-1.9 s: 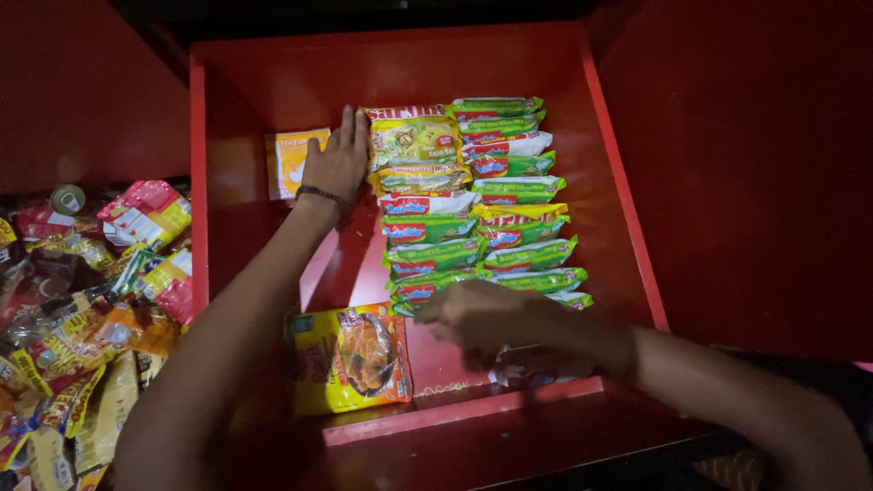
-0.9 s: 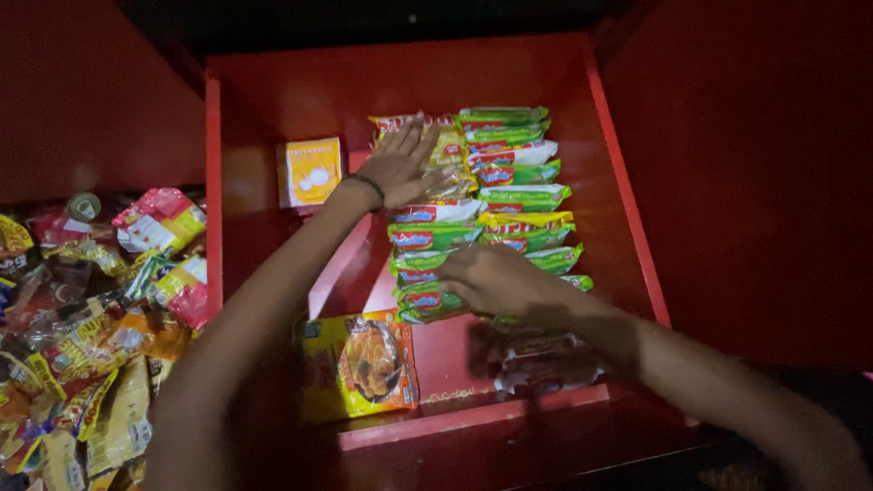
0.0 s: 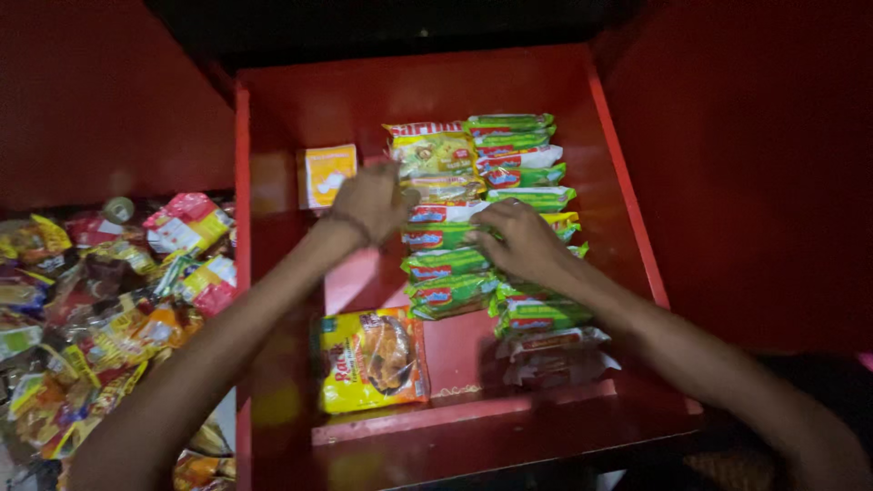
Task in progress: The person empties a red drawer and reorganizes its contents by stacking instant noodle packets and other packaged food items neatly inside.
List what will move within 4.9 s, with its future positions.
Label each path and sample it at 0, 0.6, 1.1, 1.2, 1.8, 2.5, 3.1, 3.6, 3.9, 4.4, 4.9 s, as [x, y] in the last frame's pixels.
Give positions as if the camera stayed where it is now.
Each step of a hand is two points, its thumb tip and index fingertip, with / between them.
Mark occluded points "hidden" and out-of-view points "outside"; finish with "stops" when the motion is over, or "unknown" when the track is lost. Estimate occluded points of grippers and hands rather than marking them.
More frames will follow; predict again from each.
gold and black Ramen Yes packet: [148, 403] [148, 403] [148, 403] [148, 403] [148, 403] [148, 403] [148, 403] [147, 400] outside [412, 267] [495, 178]
small brown sachet: hidden hidden hidden hidden hidden [84, 320] [171, 265] stops
yellow Migelas sachet strip: hidden hidden [147, 356] [147, 356] [147, 356] [147, 356] [117, 356] [94, 369] stops
left hand: [418, 196]/[396, 183] [78, 302]/[93, 306] [118, 325]/[92, 324] [127, 324]/[103, 330] [115, 340]/[76, 332] [52, 317]/[43, 334] [107, 371]/[65, 375] [158, 392]/[147, 390] [41, 419]/[2, 425] [316, 221]/[348, 216] [477, 143]/[471, 113]
right hand: [471, 239]/[475, 225] [233, 299]/[199, 257] [202, 313]/[181, 290] [211, 290]/[202, 266] [199, 290]/[182, 269] [210, 292]/[198, 269] [198, 293]/[195, 271] [211, 298]/[203, 279] [160, 303]/[168, 290] [431, 141]/[396, 159] [507, 169]/[511, 141]

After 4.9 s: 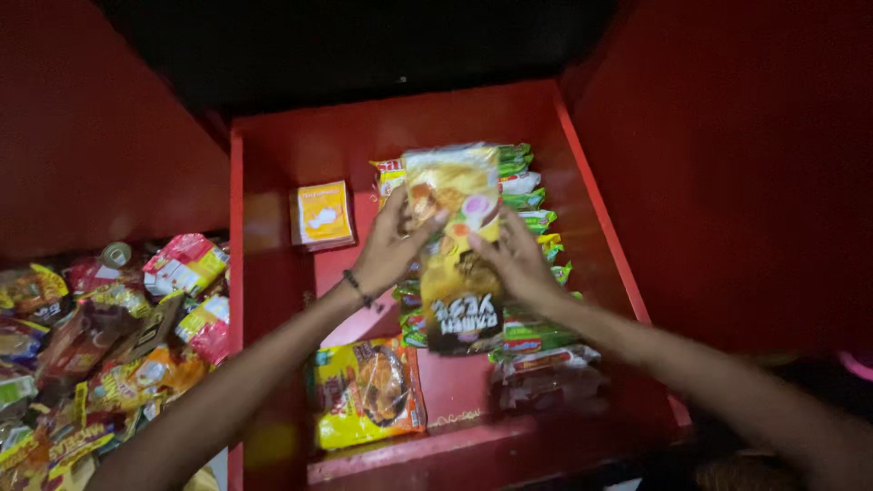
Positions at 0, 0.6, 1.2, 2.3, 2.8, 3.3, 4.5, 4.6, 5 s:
yellow and orange Racik seasoning packet: [368, 393] [368, 393] [368, 393] [368, 393] [371, 394] [355, 378] [383, 231] [389, 227] [440, 197]
gold and black Ramen Yes packet: [457, 248] [450, 241] [471, 219] [464, 216] [467, 214] [441, 396] [406, 397] stops
left hand: [441, 213]/[435, 185] [451, 234]/[447, 220] [384, 187]/[382, 189] [416, 255]/[421, 261] [363, 376]/[396, 340] [353, 366]/[354, 352] [361, 219]/[353, 217] [368, 217]/[365, 209] [413, 168]/[406, 167]
right hand: [473, 235]/[476, 207] [483, 234]/[473, 228] [484, 232]/[481, 220] [486, 231]/[479, 212] [489, 230]/[484, 208] [442, 385]/[422, 370] [431, 395]/[420, 376] [439, 391]/[438, 379] [451, 255]/[448, 238]

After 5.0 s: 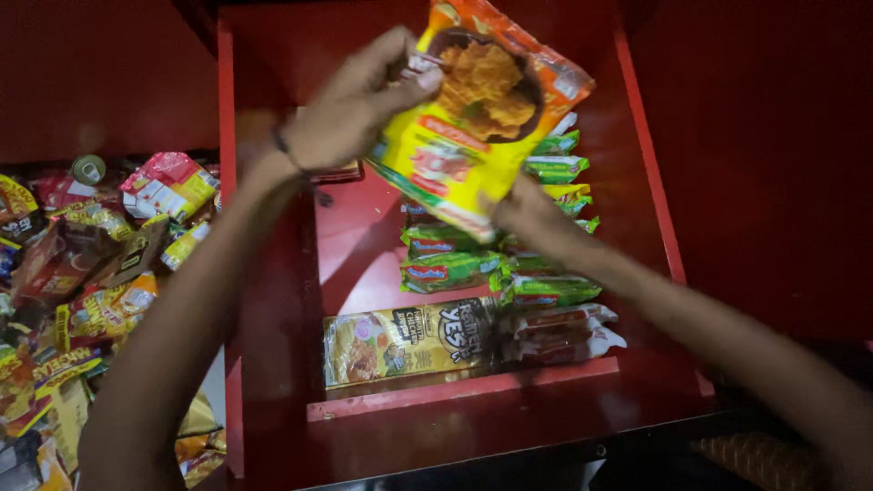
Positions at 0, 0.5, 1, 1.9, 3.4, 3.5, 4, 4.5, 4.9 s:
yellow and orange Racik seasoning packet: [475, 116] [467, 126] [350, 230] [352, 233] [353, 222] stops
left hand: [442, 79]/[432, 79] [448, 100]/[430, 77] [335, 193]/[337, 179] [400, 246]/[367, 196] [417, 106]/[405, 118] [417, 108]/[401, 120] [404, 100]/[392, 97] outside [131, 343]/[118, 306]
right hand: [473, 193]/[469, 173] [493, 144]/[488, 122] [372, 255]/[380, 239] [434, 267]/[435, 259] [444, 280]/[432, 222] [451, 276]/[434, 224] [450, 286]/[441, 221] [299, 251]/[272, 193] [24, 271]/outside

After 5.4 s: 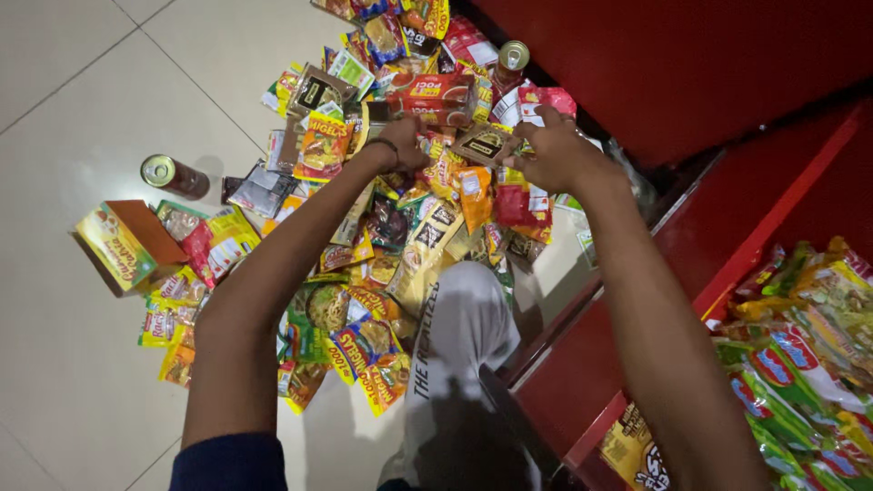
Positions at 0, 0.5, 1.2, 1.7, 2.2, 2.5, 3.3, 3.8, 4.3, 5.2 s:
gold and black Ramen Yes packet: [424, 252] [424, 252] [387, 240] [401, 212] [409, 216] [444, 192] outside outside outside outside
small brown sachet: [484, 143] [484, 143] [494, 150] [490, 139] [503, 139] [513, 141] [542, 146] stops
left hand: [426, 163]/[419, 134] [429, 186]/[407, 158] [399, 243]/[384, 224] [417, 229]/[404, 213] [405, 222]/[396, 193] [459, 190]/[435, 176] outside outside outside outside
right hand: [507, 168]/[510, 143] [504, 168]/[511, 151] [514, 166]/[514, 157] [504, 171]/[509, 150] [513, 171]/[515, 148] [636, 228]/[639, 189] outside outside outside outside

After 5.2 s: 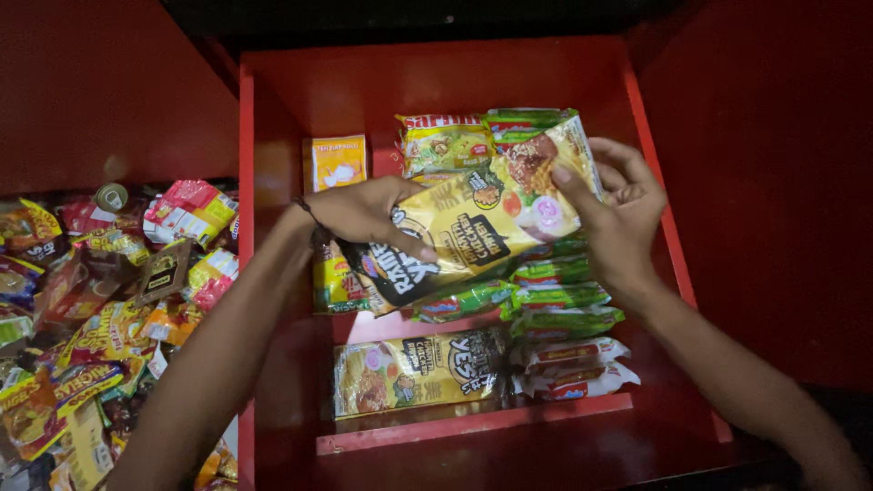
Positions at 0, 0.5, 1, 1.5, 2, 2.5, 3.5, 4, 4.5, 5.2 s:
gold and black Ramen Yes packet: [471, 218] [438, 270] [431, 368] [423, 360] [417, 363] [423, 364] [424, 358] [426, 362] stops
left hand: [427, 262]/[440, 234] [421, 268]/[425, 263] [397, 367]/[413, 348] [424, 393]/[443, 363] [419, 409]/[448, 358] [430, 386]/[428, 331] [445, 381]/[450, 323] [435, 363]/[435, 324] [438, 356]/[427, 336] [440, 356]/[439, 323]
right hand: [559, 173]/[582, 142] [509, 256]/[511, 237] [498, 339]/[488, 331] [497, 324]/[476, 325] [504, 324]/[484, 313] [502, 309]/[486, 308] [512, 312]/[488, 300] [507, 316]/[490, 301] stops

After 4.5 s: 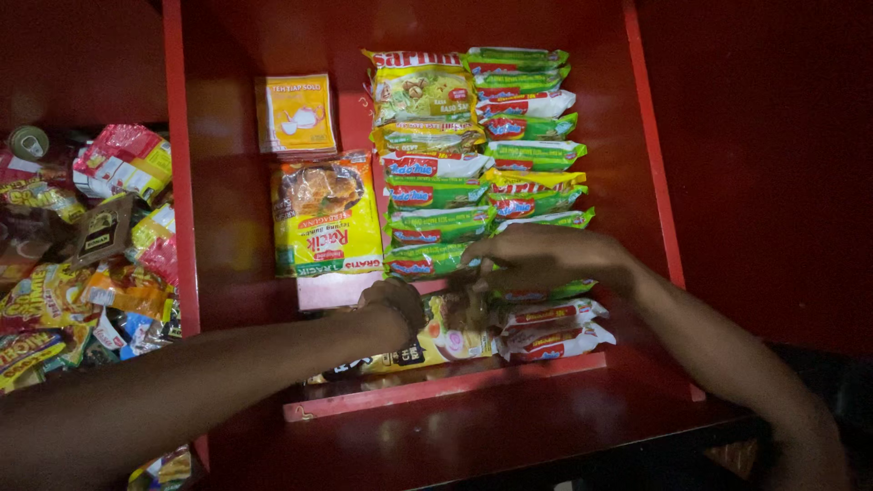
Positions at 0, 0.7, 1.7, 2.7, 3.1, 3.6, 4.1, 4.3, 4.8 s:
red Poci tea pack: outside outside outside outside [14, 260] [33, 270] outside outside outside
left hand: [411, 323]/[399, 302] [414, 323]/[412, 288] [421, 315]/[425, 307] [135, 298]/[146, 258] outside [10, 304]/outside [33, 263]/outside [48, 248]/outside outside
right hand: [492, 288]/[466, 269] [489, 290]/[468, 271] [494, 291]/[468, 272] [451, 253]/[434, 220] outside [125, 307]/[88, 287] outside outside outside

